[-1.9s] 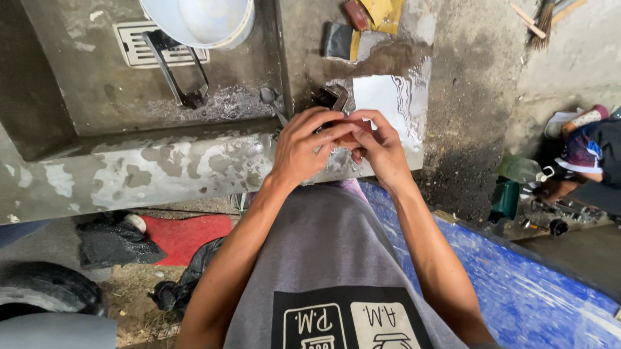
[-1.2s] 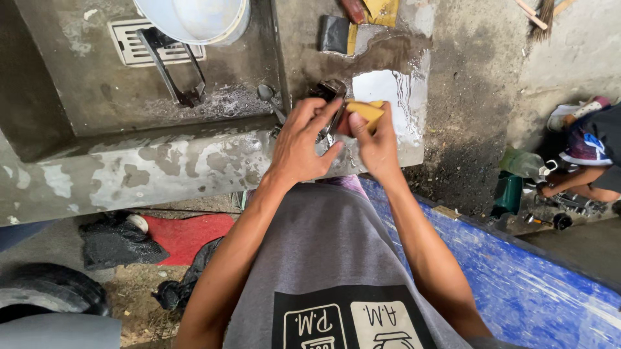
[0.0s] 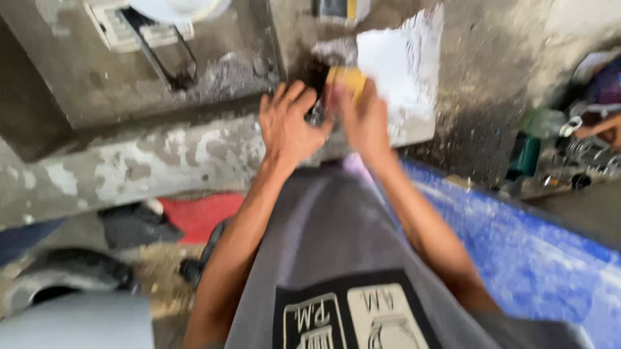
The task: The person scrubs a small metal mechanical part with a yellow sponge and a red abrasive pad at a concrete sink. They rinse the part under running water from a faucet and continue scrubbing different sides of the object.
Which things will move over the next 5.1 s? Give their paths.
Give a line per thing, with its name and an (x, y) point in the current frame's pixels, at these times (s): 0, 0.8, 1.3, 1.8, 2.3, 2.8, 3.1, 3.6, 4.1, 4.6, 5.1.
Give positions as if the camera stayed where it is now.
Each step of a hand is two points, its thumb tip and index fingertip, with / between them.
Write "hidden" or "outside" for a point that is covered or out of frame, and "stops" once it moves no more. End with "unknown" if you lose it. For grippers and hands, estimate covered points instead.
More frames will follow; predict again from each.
yellow and red abrasive pad: (343, 85) (346, 87) (350, 67) (335, 88) (332, 96) (349, 65) (343, 59) (343, 80) (333, 93) (378, 73) (354, 51)
left hand: (329, 110)/(313, 104) (330, 113)/(315, 96) (328, 115)/(312, 95) (326, 117)/(310, 104) (316, 108)/(306, 103) (322, 114)/(310, 101) (326, 112)/(308, 103) (330, 107)/(313, 100) (329, 109)/(315, 97) (325, 104)/(309, 93) (332, 109)/(317, 96)
right hand: (347, 76)/(356, 75) (349, 77)/(357, 79) (345, 73)/(351, 85) (335, 83)/(342, 87) (325, 80)/(344, 96) (335, 63)/(348, 81) (327, 63)/(345, 76) (331, 70)/(348, 82) (335, 72)/(355, 79) (356, 56)/(361, 73) (343, 54)/(354, 73)

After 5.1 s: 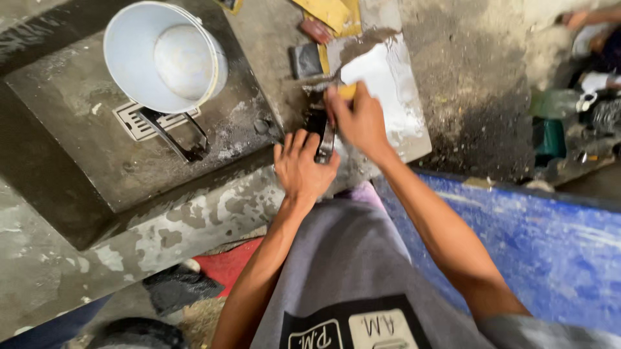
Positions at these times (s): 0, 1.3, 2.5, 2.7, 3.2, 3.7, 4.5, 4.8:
dark metal mechanical part: (319, 131) (323, 134) (314, 134) (317, 140) (327, 141) (329, 142) (329, 139) (322, 140)
yellow and red abrasive pad: (341, 98) (340, 121) (336, 136) (336, 116) (398, 118) (376, 129) (354, 140) (350, 129)
left hand: (332, 152)/(316, 144) (335, 151)/(319, 143) (334, 156)/(322, 136) (331, 148)/(319, 138) (334, 157)/(322, 148) (313, 154)/(309, 140) (319, 131)/(316, 136) (310, 132)/(307, 128)
right hand: (331, 104)/(346, 116) (327, 129)/(350, 127) (330, 125)/(352, 113) (336, 114)/(348, 119) (387, 109)/(393, 121) (370, 120)/(375, 132) (346, 123)/(356, 121) (342, 115)/(356, 118)

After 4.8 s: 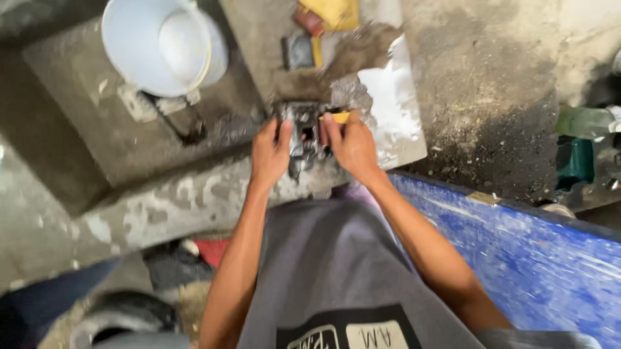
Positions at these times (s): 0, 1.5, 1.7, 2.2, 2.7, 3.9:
dark metal mechanical part: (302, 132) (286, 136) (282, 118) (288, 136) (289, 132) (282, 122)
yellow and red abrasive pad: (334, 123) (291, 95) (284, 132) (287, 86) (283, 93) (316, 111)
left hand: (289, 122)/(288, 118) (261, 109)/(283, 124) (257, 106)/(279, 113) (258, 107)/(279, 118) (260, 108)/(276, 121) (284, 125)/(256, 105)
right hand: (325, 107)/(342, 112) (279, 109)/(303, 105) (276, 113)/(304, 104) (276, 91)/(306, 91) (271, 95)/(301, 102) (311, 100)/(326, 95)

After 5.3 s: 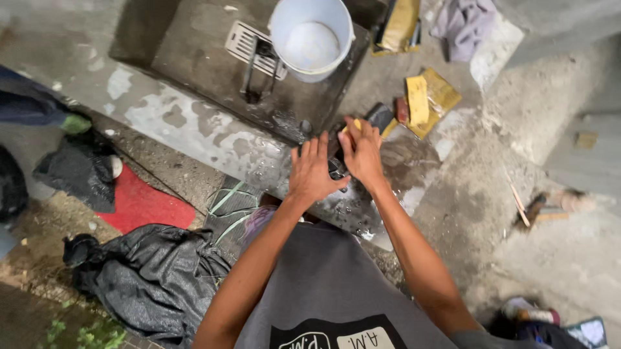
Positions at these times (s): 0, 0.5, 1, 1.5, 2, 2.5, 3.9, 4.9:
dark metal mechanical part: (336, 158) (336, 156) (330, 163) (334, 162) (342, 158) (345, 184) (342, 180) (327, 155)
yellow and red abrasive pad: (352, 130) (355, 133) (344, 141) (371, 164) (371, 204) (383, 205) (370, 176) (376, 192)
small black sandpaper piece: hidden hidden hidden hidden (368, 194) (434, 182) stops
left hand: (347, 179)/(322, 130) (344, 183)/(320, 133) (342, 186)/(321, 138) (324, 148)/(320, 135) (348, 181)/(328, 131) (350, 198)/(338, 162) (344, 177)/(354, 159) (330, 146)/(331, 133)
right hand: (341, 130)/(346, 113) (339, 136)/(341, 122) (336, 148)/(339, 133) (359, 165)/(360, 153) (368, 200)/(373, 193) (379, 202)/(389, 195) (368, 170)/(380, 158) (375, 187)/(387, 177)

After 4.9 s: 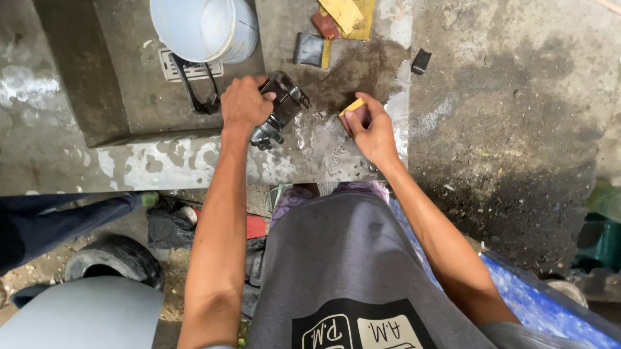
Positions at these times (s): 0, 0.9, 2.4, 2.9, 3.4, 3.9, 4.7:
dark metal mechanical part: (279, 107) (304, 109) (275, 103) (266, 104) (256, 104) (254, 106) (242, 108)
yellow and red abrasive pad: (354, 113) (348, 117) (288, 124) (291, 131) (298, 130) (273, 138) (284, 143)
left hand: (274, 95)/(269, 81) (292, 90)/(295, 80) (282, 125)/(250, 95) (269, 124)/(245, 94) (251, 121)/(246, 98) (252, 120)/(247, 98) (239, 119)/(242, 97)
right hand: (348, 108)/(358, 89) (343, 120)/(358, 104) (282, 115)/(286, 98) (289, 130)/(295, 119) (287, 136)/(299, 125) (277, 147)/(274, 133) (298, 153)/(285, 137)

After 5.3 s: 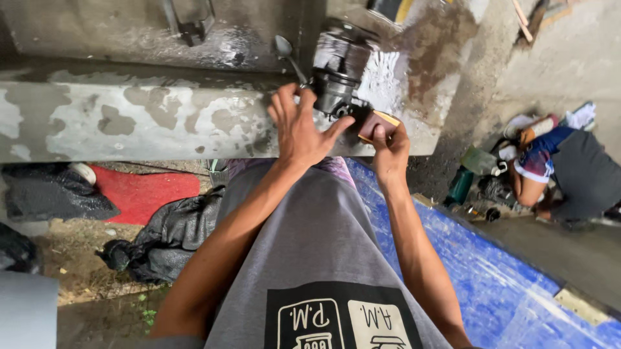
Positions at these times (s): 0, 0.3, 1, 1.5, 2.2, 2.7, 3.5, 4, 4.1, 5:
yellow and red abrasive pad: (378, 127) (378, 113) (392, 135) (381, 116) (375, 96) (377, 95) (377, 100) (380, 99) (389, 93) (376, 97)
left hand: (351, 117)/(311, 94) (346, 90)/(332, 49) (372, 145)/(387, 134) (357, 97)/(349, 74) (349, 65)/(346, 28) (348, 64)/(347, 29) (349, 63)/(345, 31) (350, 59)/(343, 27) (350, 60)/(344, 28) (348, 67)/(342, 33)
right hand: (373, 118)/(374, 114) (384, 110)/(393, 98) (388, 144)/(387, 121) (380, 122)/(400, 105) (377, 95)/(393, 83) (378, 96)/(399, 82) (384, 94)/(398, 79) (388, 92)/(401, 75) (389, 94)/(399, 76) (379, 100)/(388, 83)

